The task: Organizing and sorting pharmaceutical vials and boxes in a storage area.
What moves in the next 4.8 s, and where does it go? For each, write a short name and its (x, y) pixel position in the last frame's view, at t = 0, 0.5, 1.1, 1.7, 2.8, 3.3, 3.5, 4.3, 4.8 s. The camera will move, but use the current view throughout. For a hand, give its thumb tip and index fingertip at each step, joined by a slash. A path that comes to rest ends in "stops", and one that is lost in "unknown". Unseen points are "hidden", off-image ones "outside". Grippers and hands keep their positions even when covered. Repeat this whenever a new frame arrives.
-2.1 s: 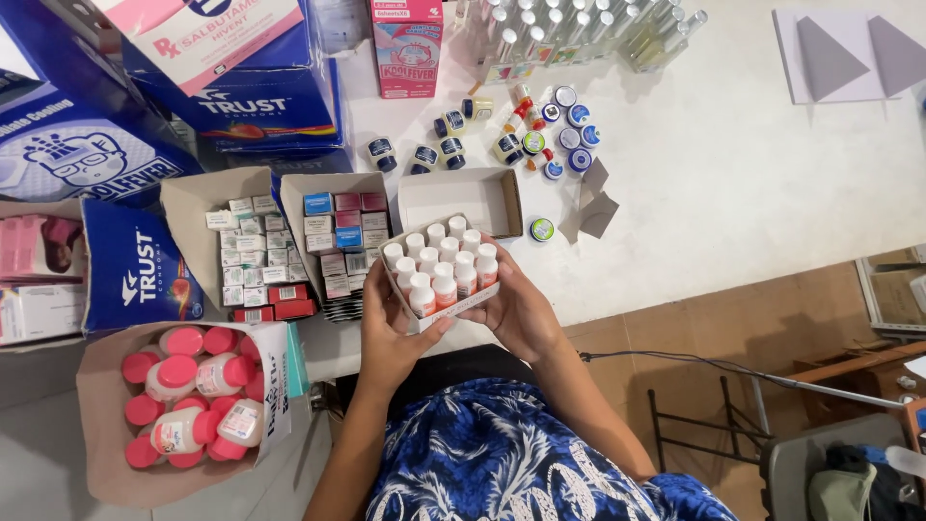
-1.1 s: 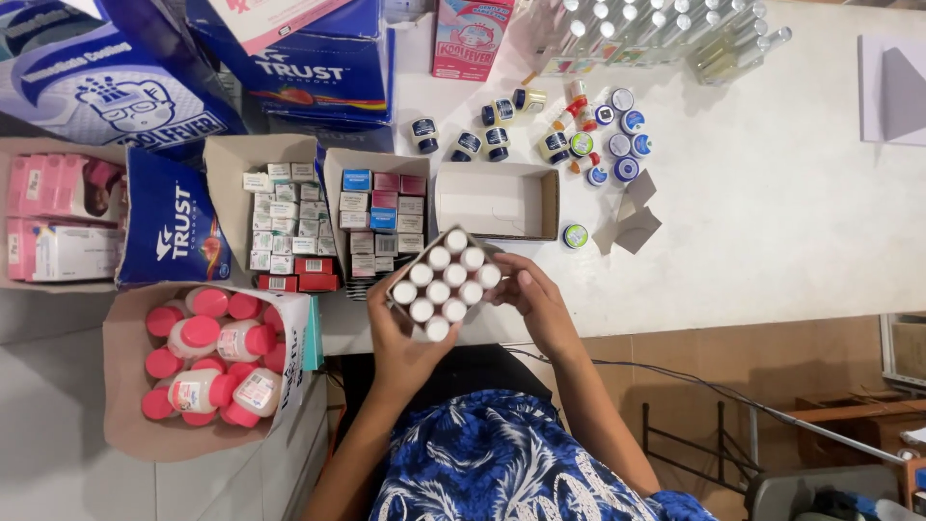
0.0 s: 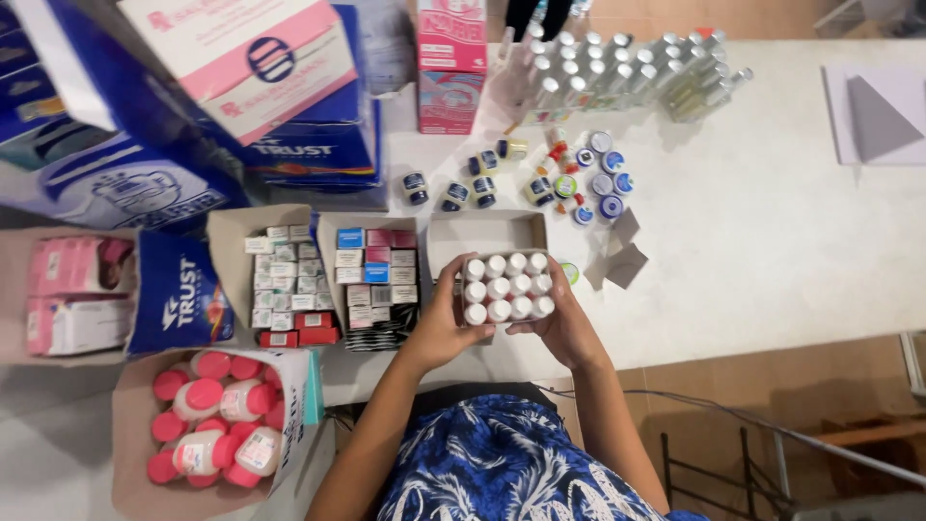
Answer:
small carton of white-capped bottles: (506, 288) (403, 365) (372, 393) (355, 373) stops
small open povidone-iodine box: (458, 304) (458, 304) (458, 304) (458, 304) (463, 327) (452, 321) stops
small green-lidded jar: (569, 272) (569, 272) (569, 272) (569, 272) (569, 272) (569, 272) (569, 272) (569, 272) (547, 273)
white bottle with orange label: (543, 307) (442, 375) (402, 401) (385, 388) stops
left hand: (493, 330)/(468, 255) (402, 400)/(358, 339) (369, 420)/(330, 374) (370, 421)/(314, 392) (455, 392)/(439, 345) (453, 391)/(447, 349) (456, 387)/(452, 348) (492, 353)/(470, 327) (499, 345)/(476, 328)
right hand: (560, 280)/(532, 254) (445, 352)/(428, 317) (407, 408)/(394, 353) (436, 364)/(425, 342) (482, 340)/(492, 341) (479, 346)/(485, 334) (492, 342)/(498, 330) (528, 304)/(531, 293) (542, 273)/(544, 251)

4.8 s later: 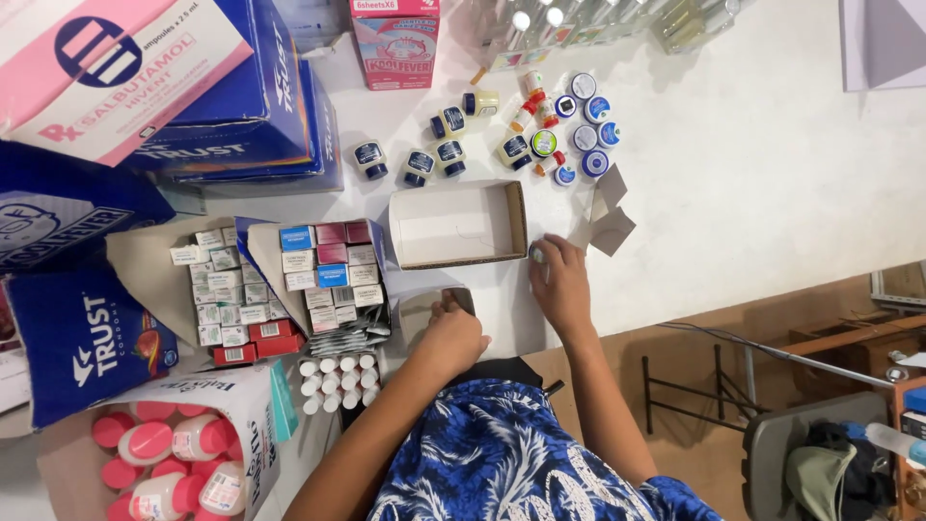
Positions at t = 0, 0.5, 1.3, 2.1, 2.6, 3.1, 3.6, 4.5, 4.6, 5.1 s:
small open povidone-iodine box: (434, 316) (432, 315) (430, 315) (437, 312) (462, 338) (460, 375) (443, 399) (445, 408) (446, 404) (442, 339)
small green-lidded jar: (538, 253) (495, 288) (502, 279) (531, 267) stops
petroleum jelly jar with navy lid: (515, 151) (515, 151) (515, 151) (513, 152) (545, 168) (546, 343) (535, 351) (528, 354) (527, 353) (505, 342)
left hand: (489, 342)/(464, 321) (491, 340)/(470, 322) (492, 336)/(467, 311) (472, 354)/(457, 319) (461, 360)/(458, 336) (446, 370)/(459, 350) (436, 396)/(453, 373) (433, 399)/(451, 378) (435, 399)/(451, 378) (441, 376)/(459, 358)
right hand: (534, 266)/(536, 243) (484, 295)/(498, 273) (493, 283)/(496, 266) (515, 171)/(524, 151) (538, 198)/(555, 177) (566, 345)/(538, 334) (547, 350)/(526, 347) (534, 352)/(519, 349) (532, 350)/(518, 347) (503, 343)/(496, 340)

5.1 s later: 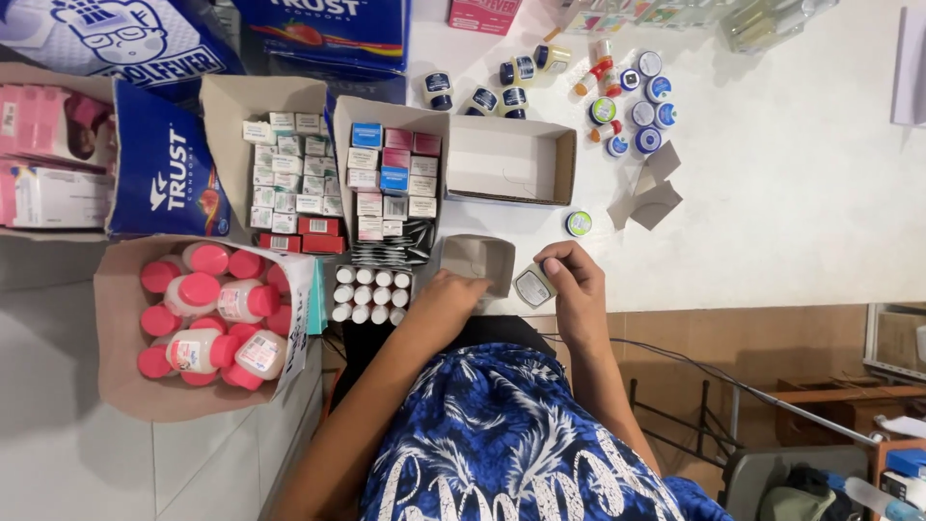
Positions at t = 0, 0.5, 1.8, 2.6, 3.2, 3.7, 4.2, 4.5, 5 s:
petroleum jelly jar with navy lid: (535, 284) (487, 284) (456, 355) (447, 388) (440, 393) (439, 389) (444, 386) (454, 387) (465, 384)
white bottle with orange label: (396, 316) (396, 316) (379, 397) (362, 447) (362, 458) (361, 455) (361, 414) (384, 367) (392, 319)
left hand: (472, 298)/(491, 285) (374, 341)/(375, 322) (326, 411)/(319, 382) (316, 462)/(308, 435) (315, 472)/(310, 444) (318, 471)/(313, 441) (346, 431)/(331, 408) (379, 383)/(373, 366) (378, 343)/(384, 323)
right hand: (549, 262)/(541, 261) (483, 273)/(486, 271) (459, 339)/(456, 334) (450, 376)/(445, 363) (442, 383)/(437, 371) (442, 378)/(437, 368) (445, 374)/(439, 365) (459, 373)/(454, 364) (472, 372)/(466, 364)

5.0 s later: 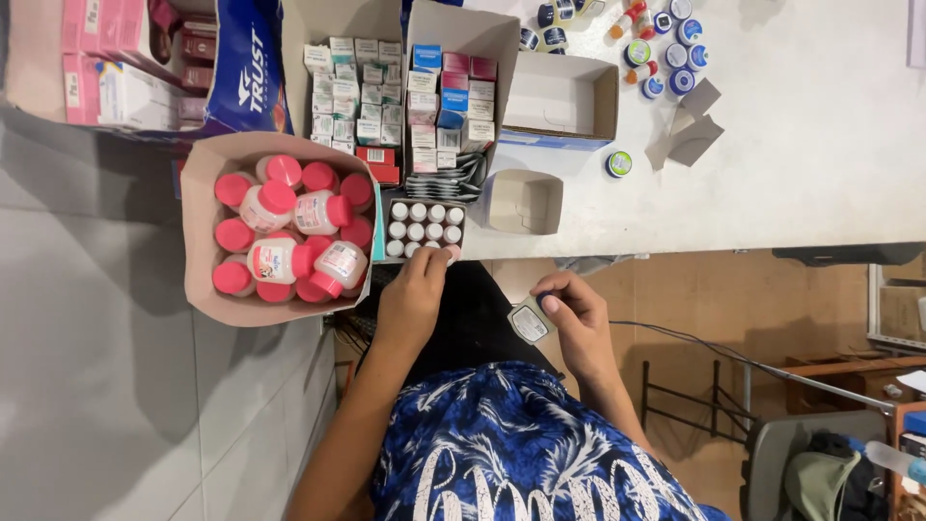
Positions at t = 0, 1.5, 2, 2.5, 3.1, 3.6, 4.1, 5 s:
petroleum jelly jar with navy lid: (532, 318) (483, 326) (477, 307) (449, 281) (415, 250) (480, 243) stops
open carton of pink-capped jars: (282, 230) (286, 223) (263, 254) (200, 381) (216, 347) (235, 289) (230, 258) (227, 246)
teal and white Sebo de Macho box: (378, 224) (378, 224) (378, 224) (332, 220) (370, 215) (436, 203) (441, 207) (430, 214)
left hand: (440, 275)/(449, 252) (253, 302)/(224, 265) (220, 356)/(209, 291) (184, 493)/(153, 428) (206, 438)/(189, 388) (219, 366)/(192, 337) (210, 330)/(180, 314) (168, 333)/(188, 280)
right hand: (546, 301)/(537, 294) (471, 309)/(469, 305) (457, 305)/(463, 298) (371, 273)/(357, 199) (386, 277)/(379, 207) (443, 261)/(456, 191) (450, 260)/(464, 196) (444, 264)/(463, 208)

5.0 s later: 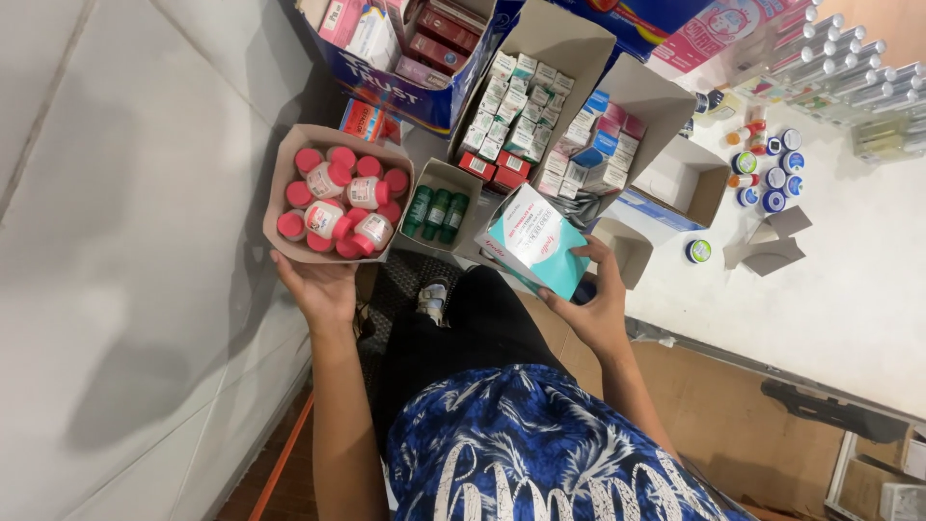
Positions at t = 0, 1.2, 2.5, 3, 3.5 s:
petroleum jelly jar with navy lid: (583, 291) hidden (629, 255) (646, 247) (643, 242)
teal and white Sebo de Macho box: (535, 242) (433, 181) (447, 190) stops
left hand: (268, 255)/(292, 213) (286, 267)/(297, 238) (561, 280)/(564, 251) (625, 273)/(635, 243) (646, 289)/(642, 267)
right hand: (543, 292)/(578, 250) (451, 252)/(472, 187) (615, 258)/(644, 241) (640, 262)/(669, 233) (698, 271)/(713, 259)

